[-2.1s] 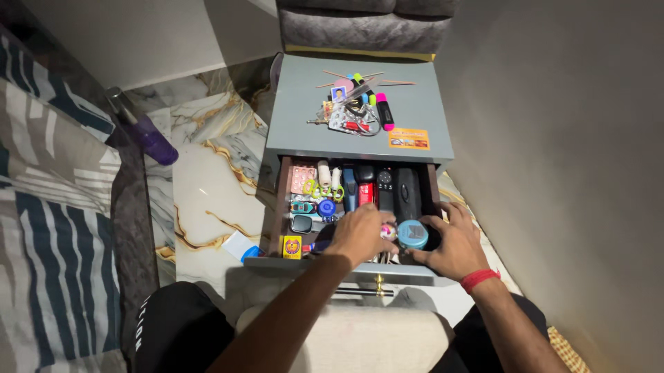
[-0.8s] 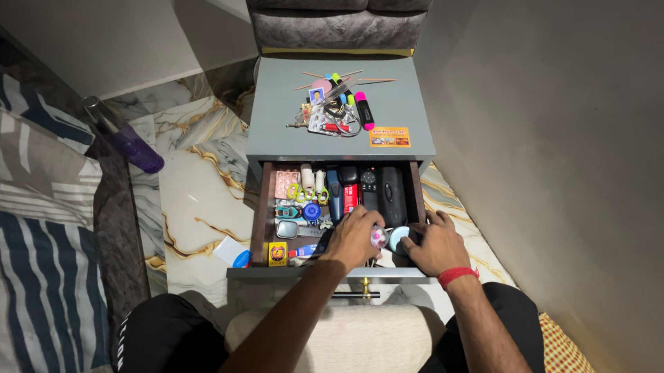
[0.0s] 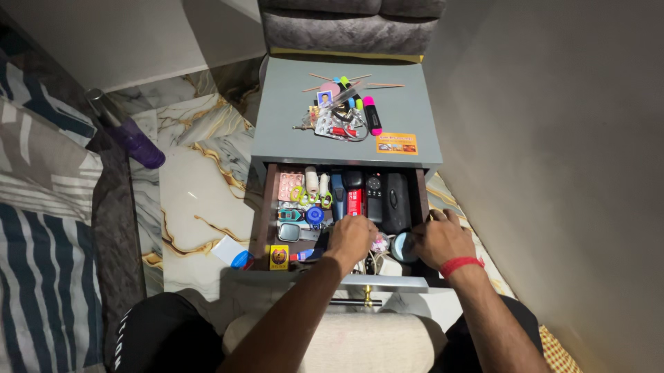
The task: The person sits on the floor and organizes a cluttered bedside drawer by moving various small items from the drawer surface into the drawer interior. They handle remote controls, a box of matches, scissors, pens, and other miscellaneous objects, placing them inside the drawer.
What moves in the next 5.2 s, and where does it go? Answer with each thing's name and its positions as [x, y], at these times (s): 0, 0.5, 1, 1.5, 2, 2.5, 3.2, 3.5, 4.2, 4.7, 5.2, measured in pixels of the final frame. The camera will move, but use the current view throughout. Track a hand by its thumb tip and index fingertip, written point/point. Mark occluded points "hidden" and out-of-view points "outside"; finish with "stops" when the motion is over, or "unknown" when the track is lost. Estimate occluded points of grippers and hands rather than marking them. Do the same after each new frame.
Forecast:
pink and black highlighter: [372, 115] [372, 115] [370, 108] [379, 118] [379, 167] [309, 214] [317, 243] stops
green and black highlighter: [352, 93] [352, 93] [343, 114] [333, 137] [322, 164] [302, 232] [301, 237] stops
silver pill blister pack: [328, 125] [328, 125] [328, 125] [328, 125] [328, 125] [328, 125] [328, 125] [328, 125] [325, 121] [316, 120] [323, 196]
left hand: [377, 233]/[374, 235] [366, 191]/[354, 192] [350, 100]/[355, 95] [366, 96]/[361, 95] [306, 137]/[303, 143] [284, 220]/[283, 217] [291, 208]/[292, 210] [310, 143]/[309, 145] [305, 130]/[303, 126] [302, 122]/[302, 118] [305, 209]/[304, 215]
right hand: [417, 245]/[413, 234] [398, 164]/[405, 157] [367, 120]/[381, 112] [376, 121]/[390, 111] [383, 166]/[381, 162] [316, 226]/[314, 213] [321, 232]/[317, 214] [346, 151]/[349, 144] [362, 126]/[364, 122] [360, 141]/[365, 137] [332, 200]/[333, 208]

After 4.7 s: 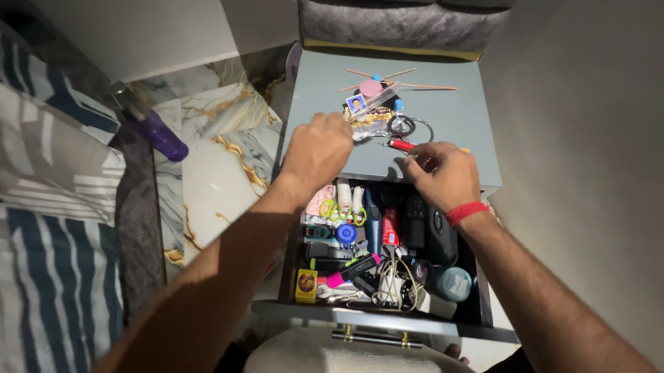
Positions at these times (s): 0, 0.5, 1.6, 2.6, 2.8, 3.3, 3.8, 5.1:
silver pill blister pack: [358, 135] [361, 227] [316, 197] stops
gold and silver foil medicine strips: [371, 121] [371, 121] [371, 121] [371, 121] [371, 121] [371, 121] [371, 121] [390, 91]
clear plastic ruler: [376, 99] [376, 99] [376, 99] [376, 99] [370, 103] [334, 102] hidden hidden
passport photo with blue background: [356, 105] [356, 105] [356, 105] [356, 105] [350, 101] [336, 94] hidden hidden
left hand: [342, 138]/[341, 132] [340, 240]/[338, 246] [304, 220]/[304, 223] [334, 99]/[332, 97] [361, 110]/[339, 91] [349, 109]/[338, 93] [346, 111]/[343, 88] [390, 100]/[373, 86]
right hand: [409, 161]/[414, 156] [372, 232]/[372, 240] [324, 198]/[334, 191] [392, 115]/[397, 107] [389, 107]/[405, 93] [405, 98]/[412, 90] [398, 116]/[406, 113] [428, 132]/[429, 132]

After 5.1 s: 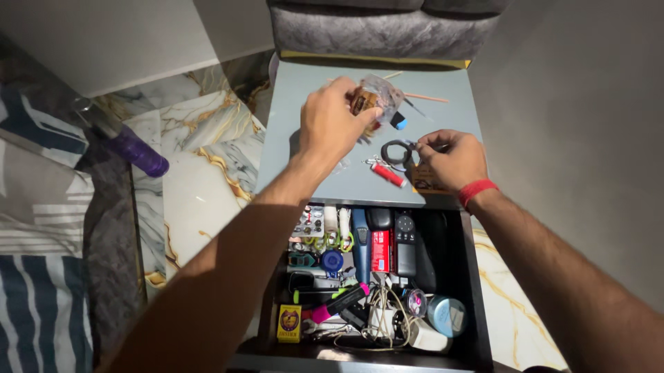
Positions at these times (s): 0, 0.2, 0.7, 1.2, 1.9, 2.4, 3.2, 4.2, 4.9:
gold and silver foil medicine strips: [376, 104] [374, 130] [334, 283] [330, 293] [339, 280] [306, 231] [301, 222] stops
small red cylindrical item: [388, 174] [388, 174] [388, 174] [388, 174] [388, 174] [388, 174] [388, 174] [352, 218] [347, 218]
left hand: [376, 113]/[356, 98] [381, 128]/[363, 122] [324, 278]/[319, 290] [313, 254]/[318, 265] [332, 303]/[323, 297] [294, 262]/[285, 253] [285, 252]/[283, 249] [345, 226]/[348, 226] [328, 168]/[326, 163]
right hand: [419, 147]/[420, 146] [404, 153]/[405, 139] [344, 301]/[345, 298] [339, 314]/[345, 318] [347, 299]/[348, 299] [316, 237]/[324, 238] [300, 231]/[321, 224] [353, 230]/[355, 236] [363, 173]/[365, 164]

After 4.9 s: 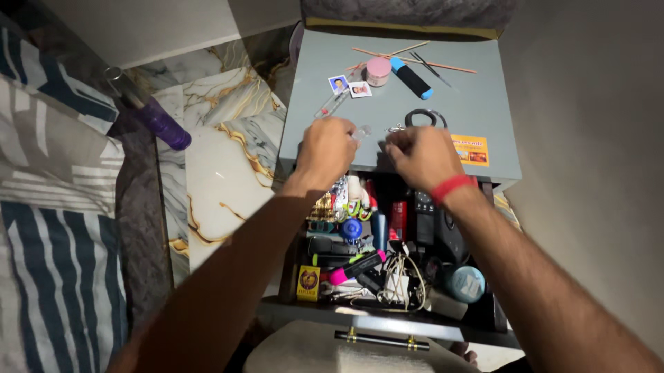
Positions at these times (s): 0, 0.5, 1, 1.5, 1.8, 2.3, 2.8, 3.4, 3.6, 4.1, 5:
black tape ring: [420, 119] [420, 119] [420, 119] [420, 119] [420, 119] [420, 119] [423, 121] [460, 123] [468, 131] [478, 144] [422, 198]
small brass and steel pin: [335, 129] [335, 129] [335, 129] [335, 129] [341, 124] [349, 124] hidden hidden hidden hidden hidden
metal nail clipper: [398, 130] [392, 128] [415, 118] [442, 106] hidden hidden hidden hidden hidden [448, 188] hidden
left hand: [355, 141]/[353, 136] [353, 122]/[351, 111] [360, 131]/[359, 123] [335, 95]/[325, 104] [343, 131]/[336, 125] [352, 115]/[346, 124] [409, 123]/[391, 137] [395, 129]/[388, 127] [394, 108]/[395, 116] [411, 147]/[408, 140] [387, 221]/[394, 223]
right hand: [390, 147]/[392, 139] [404, 133]/[402, 119] [394, 131]/[399, 126] [449, 95]/[451, 96] [447, 106]/[448, 111] [454, 111]/[441, 99] [435, 137]/[431, 124] [471, 113]/[468, 123] [483, 119]/[482, 131] [481, 121]/[482, 141] [419, 172]/[422, 185]

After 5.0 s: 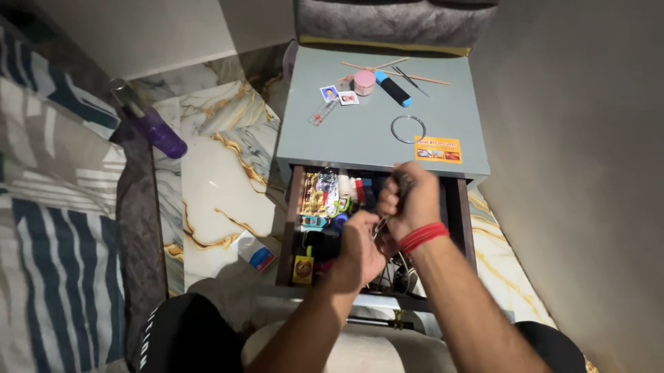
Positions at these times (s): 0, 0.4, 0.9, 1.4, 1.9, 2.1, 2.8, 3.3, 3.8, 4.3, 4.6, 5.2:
clear plastic ruler: [330, 104] [330, 104] [330, 104] [330, 104] [330, 104] [331, 108] [326, 137] [360, 196] [342, 183] [341, 189] stops
passport photo with blue background: [330, 93] [330, 93] [330, 93] [330, 93] [330, 93] [330, 93] [330, 93] [330, 93] [330, 93] [315, 110] [325, 141] [344, 207]
passport photo with white background: [349, 97] [349, 97] [349, 97] [349, 97] [349, 97] [349, 97] [349, 97] [349, 97] [349, 97] [349, 106] [351, 137] [372, 211]
black tape ring: [403, 186] [351, 210] hidden hidden hidden hidden hidden hidden hidden hidden hidden hidden
left hand: [375, 212]/[380, 213] [353, 214]/[367, 215] [341, 277]/[339, 271] [341, 275]/[341, 273] [339, 211]/[337, 210] [335, 151]/[322, 125] [311, 156]/[310, 148] [308, 218]/[315, 208] [312, 194]/[312, 191] [339, 163]/[315, 114] [321, 163]/[325, 147] [340, 220]/[339, 222]
right hand: [400, 164]/[402, 174] [367, 191]/[365, 198] [364, 276]/[352, 273] [359, 276]/[353, 274] [367, 223]/[359, 220] [376, 175]/[373, 174] [390, 188]/[383, 187] [396, 191]/[388, 196] [362, 179]/[359, 180] [342, 152]/[353, 104] [353, 172]/[350, 139] [387, 220]/[387, 209]

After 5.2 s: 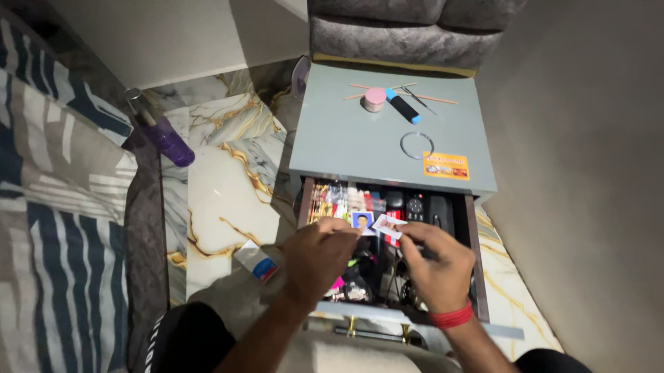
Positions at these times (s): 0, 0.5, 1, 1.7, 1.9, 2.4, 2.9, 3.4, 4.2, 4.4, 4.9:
passport photo with blue background: [362, 222] [379, 311] [385, 296] [388, 294] [387, 299] [392, 239] [391, 232] [391, 226] stops
passport photo with white background: [389, 226] [386, 287] [392, 286] [399, 286] [391, 291] [396, 239] [400, 223] stops
silver metal bangle: [417, 145] [417, 145] [417, 145] [417, 145] [417, 145] [417, 145] [417, 145] [415, 149] [384, 190] [377, 205] [361, 238]
left hand: [358, 234]/[356, 236] [378, 296]/[379, 296] [376, 282]/[378, 270] [378, 284]/[378, 273] [378, 289]/[377, 278] [388, 235]/[386, 228] [390, 219]/[385, 213] [420, 186]/[419, 160] [378, 198]/[375, 194] [361, 228]/[358, 224] [355, 248]/[351, 243]
right hand: [404, 235]/[405, 225] [388, 300]/[391, 286] [398, 291]/[397, 279] [413, 286]/[409, 283] [401, 293]/[401, 290] [408, 242]/[406, 244] [409, 223]/[418, 222] [447, 187]/[457, 159] [451, 179]/[460, 162] [451, 180]/[458, 162] [460, 179]/[463, 164]

